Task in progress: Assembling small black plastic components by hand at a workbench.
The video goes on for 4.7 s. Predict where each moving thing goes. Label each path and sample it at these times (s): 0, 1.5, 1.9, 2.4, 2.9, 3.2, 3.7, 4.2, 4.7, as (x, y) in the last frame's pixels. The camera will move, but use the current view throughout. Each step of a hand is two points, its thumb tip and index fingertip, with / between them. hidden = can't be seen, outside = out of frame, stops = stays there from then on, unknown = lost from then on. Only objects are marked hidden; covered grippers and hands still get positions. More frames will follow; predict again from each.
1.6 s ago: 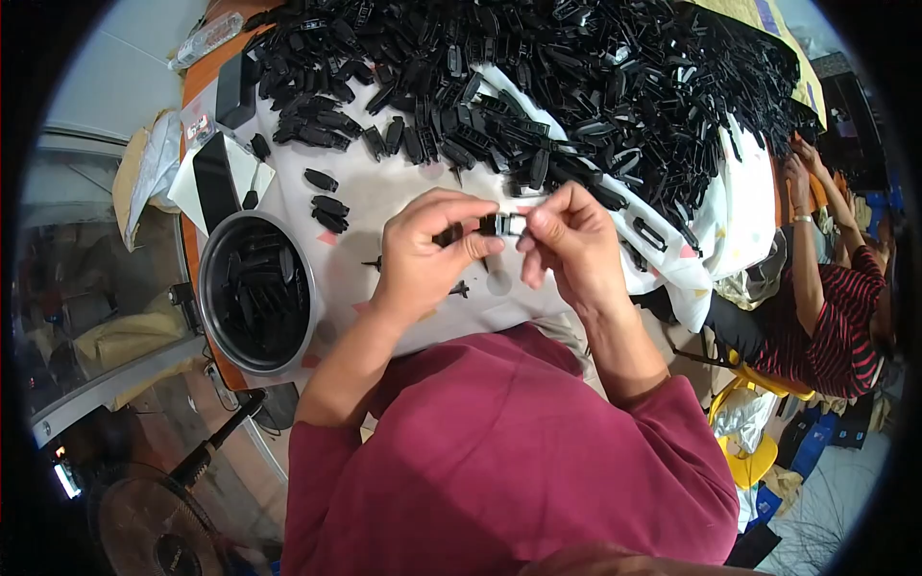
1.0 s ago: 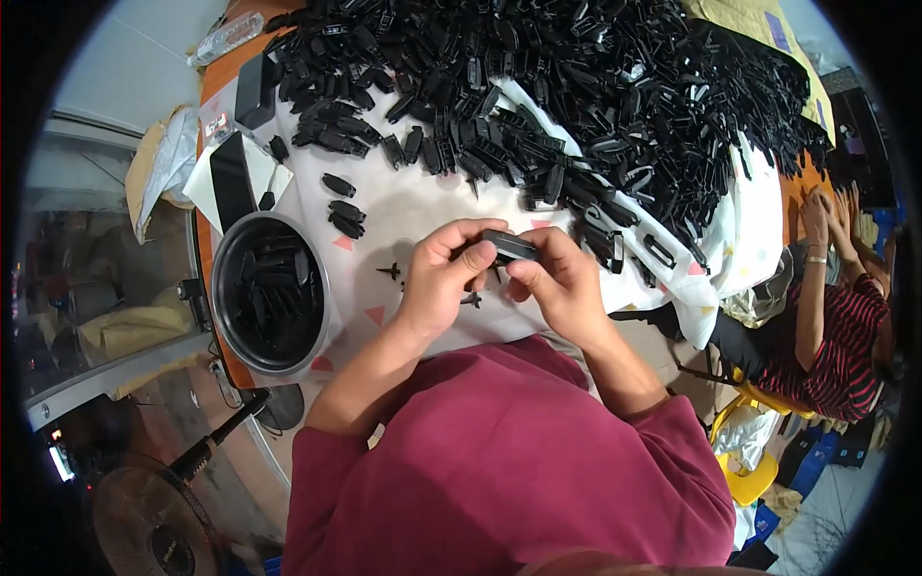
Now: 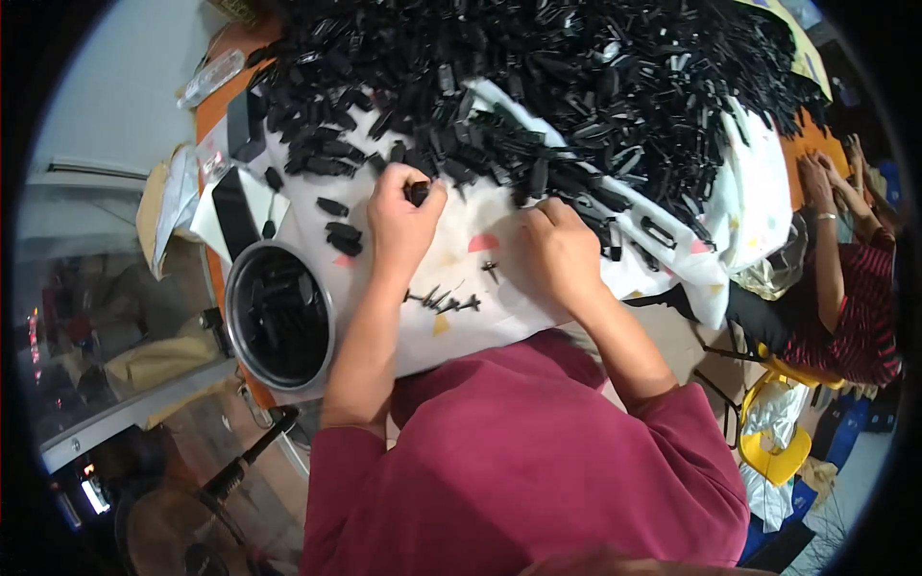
black plastic clip shell: (416, 192) hidden (436, 217) (442, 245) (451, 255) hidden hidden hidden hidden
black plastic clip shell: hidden hidden (477, 201) (488, 221) (499, 239) (319, 278) hidden hidden hidden
black plastic clip frame: hidden (533, 238) (528, 204) (517, 225) (512, 239) (323, 274) hidden hidden hidden
black plastic clip shell: hidden hidden (447, 169) (447, 169) (447, 169) (447, 169) (459, 193) (477, 229) (482, 244)
black plastic clip frame: hidden hidden hidden hidden hidden hidden (577, 245) (513, 224) (506, 245)
left hand: (443, 184)/(435, 184) (451, 190)/(442, 181) (481, 219)/(472, 198) (481, 240)/(481, 213) (490, 246)/(497, 221) (331, 289)/(320, 271) (463, 179)/(458, 165) (492, 248)/(482, 208) (490, 260)/(483, 220)
right hand: (530, 231)/(528, 220) (543, 249)/(542, 231) (530, 216)/(525, 183) (534, 245)/(518, 214) (508, 264)/(508, 232) (517, 283)/(518, 247) (564, 258)/(565, 228) (525, 239)/(521, 203) (508, 264)/(503, 238)

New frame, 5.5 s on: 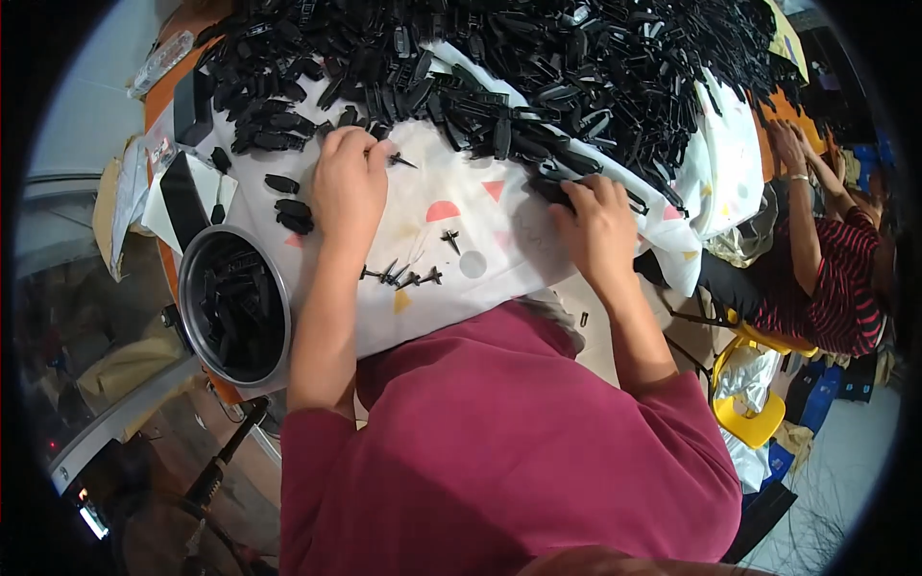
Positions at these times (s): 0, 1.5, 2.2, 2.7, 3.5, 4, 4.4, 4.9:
black plastic clip shell: hidden (450, 205) (452, 208) (425, 210) (377, 216) (386, 227) hidden hidden
black plastic clip frame: (555, 193) (485, 204) (474, 219) hidden hidden hidden hidden hidden
black plastic clip shell: hidden hidden hidden (348, 120) (419, 198) (434, 201) (437, 225) (447, 203)
black plastic clip frame: hidden hidden hidden (518, 201) (449, 199) (467, 189) (472, 221) (463, 202)
left hand: (381, 149)/(370, 148) (453, 225)/(442, 194) (447, 212)/(456, 190) (350, 139)/(339, 138) (419, 215)/(408, 172) (438, 226)/(427, 190) (432, 238)/(426, 209) (456, 222)/(446, 187)
right hand: (565, 207)/(570, 189) (484, 227)/(472, 181) (472, 232)/(475, 192) (539, 182)/(543, 161) (465, 210)/(462, 185) (493, 185)/(478, 171) (487, 206)/(482, 207) (467, 210)/(464, 187)

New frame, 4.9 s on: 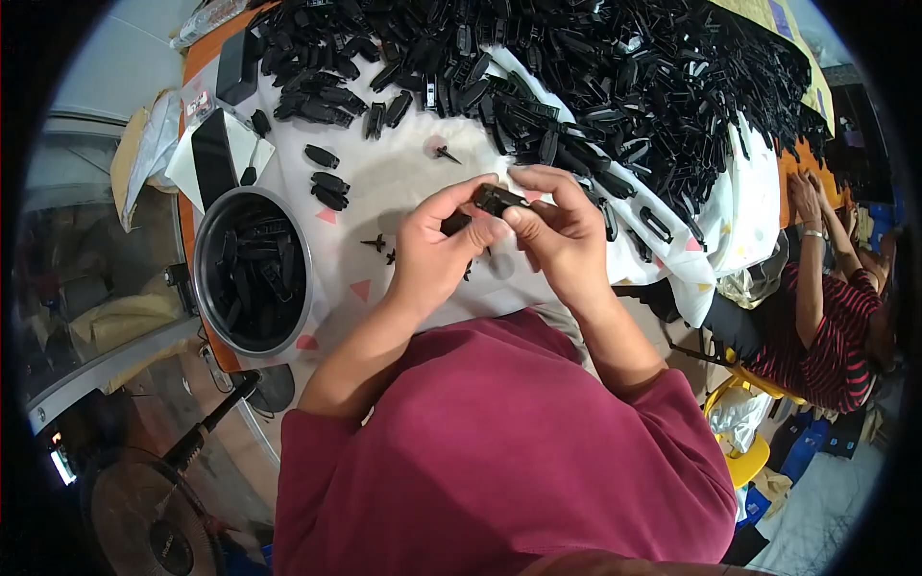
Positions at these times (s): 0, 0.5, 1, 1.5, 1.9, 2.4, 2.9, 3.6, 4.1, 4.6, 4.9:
black plastic clip shell: (493, 200) (230, 256) hidden hidden hidden hidden hidden hidden hidden hidden hidden
black plastic clip shell: (398, 108) (398, 108) (395, 102) (487, 185) (479, 203) (496, 216) (471, 208) (427, 196) (424, 202) hidden hidden
black plastic clip frame: (540, 180) (539, 180) (553, 198) (520, 173) (506, 205) (502, 214) hidden hidden hidden hidden hidden
black plastic clip shell: (375, 120) (375, 120) (375, 120) (375, 120) (375, 120) (375, 120) (377, 120) (468, 191) (469, 192) (508, 219) (480, 197)
black plastic clip frame: hidden hidden hidden hidden hidden (575, 207) (569, 208) (516, 197) (509, 201) (511, 220) hidden
left hand: (500, 220)/(493, 185) (253, 238)/(235, 227) (410, 118)/(394, 101) (481, 201)/(475, 162) (470, 217)/(470, 186) (471, 203)/(485, 192) (393, 129)/(371, 130) (497, 220)/(470, 182) (504, 227)/(480, 188) (485, 210)/(497, 199) (496, 147)/(492, 147)
right hand: (511, 210)/(510, 188) (558, 195)/(560, 173) (536, 206)/(544, 176) (529, 197)/(527, 153) (525, 223)/(510, 193) (496, 241)/(501, 225) (566, 217)/(577, 203) (520, 218)/(515, 177) (527, 221)/(520, 185) (501, 241)/(506, 219) (569, 200)/(582, 182)

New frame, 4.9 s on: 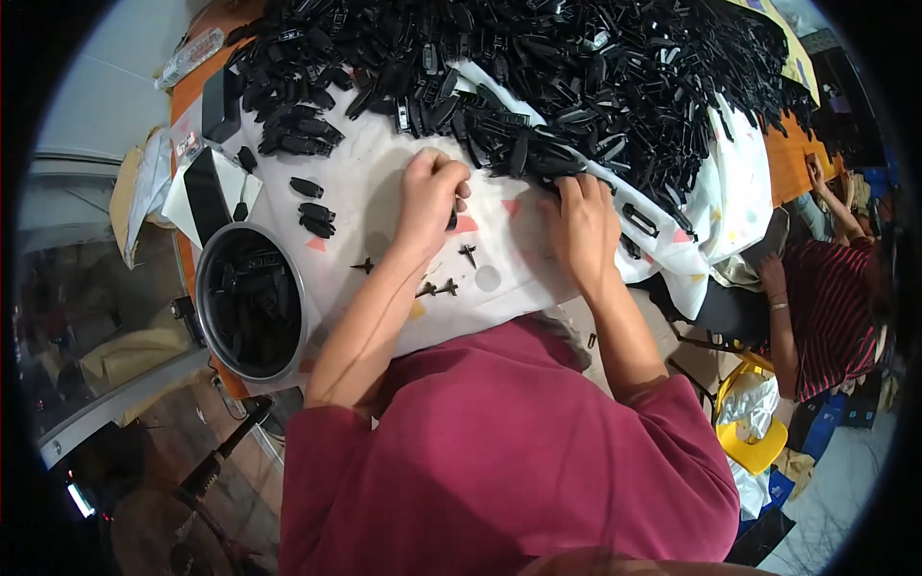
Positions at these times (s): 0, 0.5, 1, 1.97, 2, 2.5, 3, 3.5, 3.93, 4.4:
black plastic clip shell: hidden (504, 193) (448, 200) (475, 216) (477, 216) (488, 234) hidden hidden hidden hidden
black plastic clip frame: hidden (553, 196) (483, 214) (493, 222) (491, 223) (497, 232) hidden hidden hidden hidden
black plastic clip shell: hidden hidden hidden hidden hidden hidden hidden (421, 199) (446, 205) (465, 216)
black plastic clip frame: hidden hidden hidden hidden hidden hidden hidden (533, 193) (524, 194) (503, 201)
left hand: (468, 163)/(466, 164) (491, 208)/(482, 184) (453, 214)/(444, 168) (473, 232)/(468, 197) (475, 233)/(470, 201) (463, 216)/(479, 207) (477, 154)/(456, 160) (418, 197)/(425, 183) (451, 210)/(452, 187) (471, 237)/(457, 204)
right hand: (548, 206)/(558, 186) (547, 208)/(562, 197) (487, 239)/(490, 215) (503, 244)/(497, 209) (503, 244)/(498, 209) (488, 256)/(496, 229) (560, 222)/(555, 195) (559, 204)/(551, 184) (533, 214)/(530, 191) (514, 201)/(512, 169)

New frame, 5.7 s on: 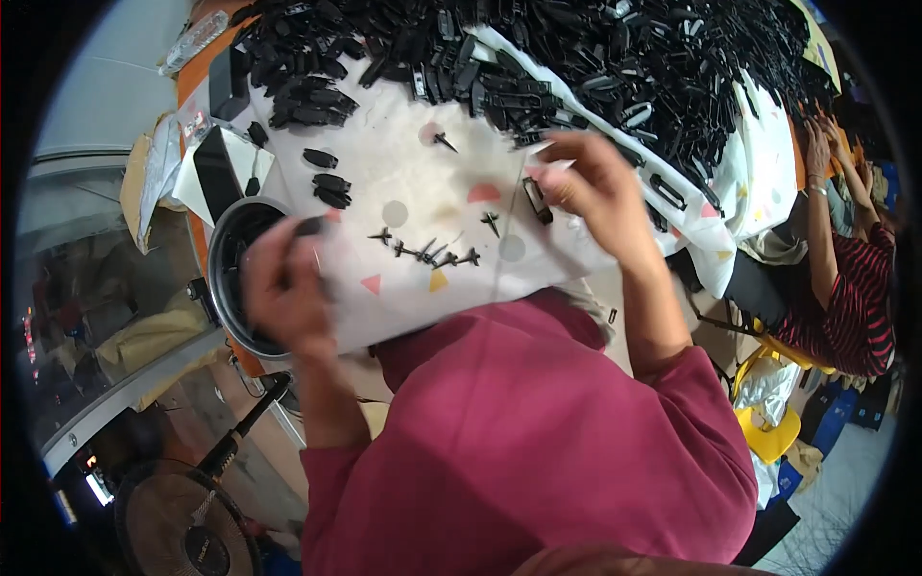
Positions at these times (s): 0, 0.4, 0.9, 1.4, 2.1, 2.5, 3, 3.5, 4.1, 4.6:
black plastic clip frame: (537, 200) (539, 197) (595, 163) (530, 119) (517, 168) (498, 187) hidden hidden hidden hidden
black plastic clip shell: (331, 183) (331, 183) (390, 167) (478, 151) (490, 174) (499, 187) (462, 181) (425, 177) (429, 185) (431, 190)
black plastic clip shell: (320, 157) (320, 157) (314, 165) (314, 176) (314, 176) (314, 176) (327, 173) (474, 159) (526, 205) (476, 181)
black plastic clip frame: hidden hidden (564, 197) (564, 197) (564, 197) (564, 197) (564, 197) (543, 171) (532, 164) (558, 151)
left hand: (308, 240)/(301, 224) (296, 233)/(288, 220) (340, 191)/(335, 186) (509, 168)/(472, 144) (489, 192)/(475, 155) (485, 190)/(492, 164) (312, 173)/(318, 159) (470, 182)/(468, 144) (526, 224)/(524, 194) (475, 197)/(470, 164)
right hand: (541, 180)/(540, 162) (552, 203)/(556, 185) (600, 153)/(599, 141) (531, 143)/(524, 118) (542, 194)/(524, 160) (511, 210)/(512, 170) (579, 174)/(585, 148) (531, 184)/(540, 157) (526, 174)/(539, 163) (554, 162)/(554, 140)

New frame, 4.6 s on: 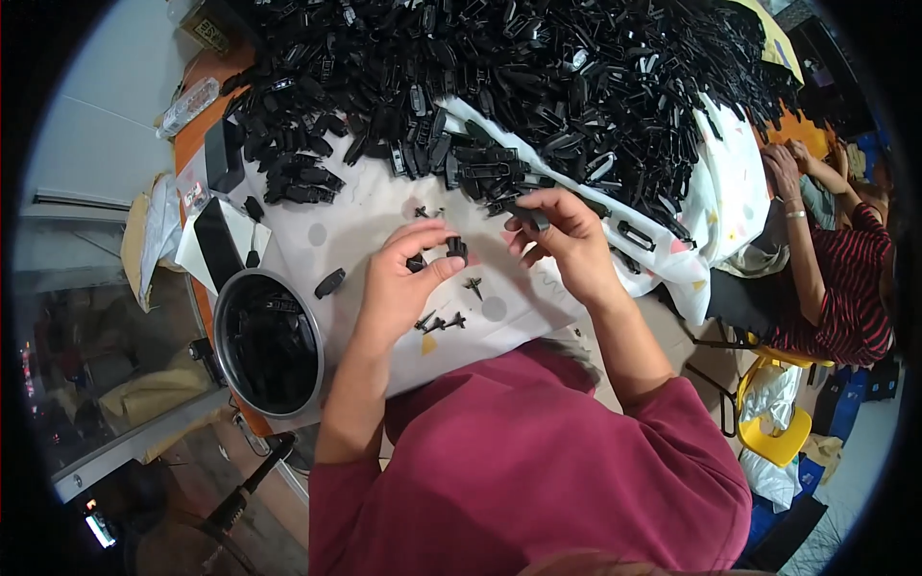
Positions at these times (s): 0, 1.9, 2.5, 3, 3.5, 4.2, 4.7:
black plastic clip shell: (457, 249) hidden (366, 292) hidden hidden (404, 340) hidden
black plastic clip shell: (330, 282) (337, 280) (399, 258) (409, 250) (434, 239) (419, 292) (280, 313)
black plastic clip frame: hidden (443, 235) (443, 261) (442, 248) (462, 238) (429, 290) hidden
left hand: (457, 265)/(451, 234) (319, 277)/(313, 269) (386, 245)/(388, 226) (417, 266)/(410, 239) (440, 262)/(423, 233) (404, 284)/(419, 268) (298, 307)/(272, 292)
right hand: (525, 226)/(523, 206) (457, 248)/(441, 219) (448, 270)/(433, 246) (452, 264)/(443, 225) (481, 254)/(468, 220) (447, 308)/(449, 295) (505, 231)/(500, 211)

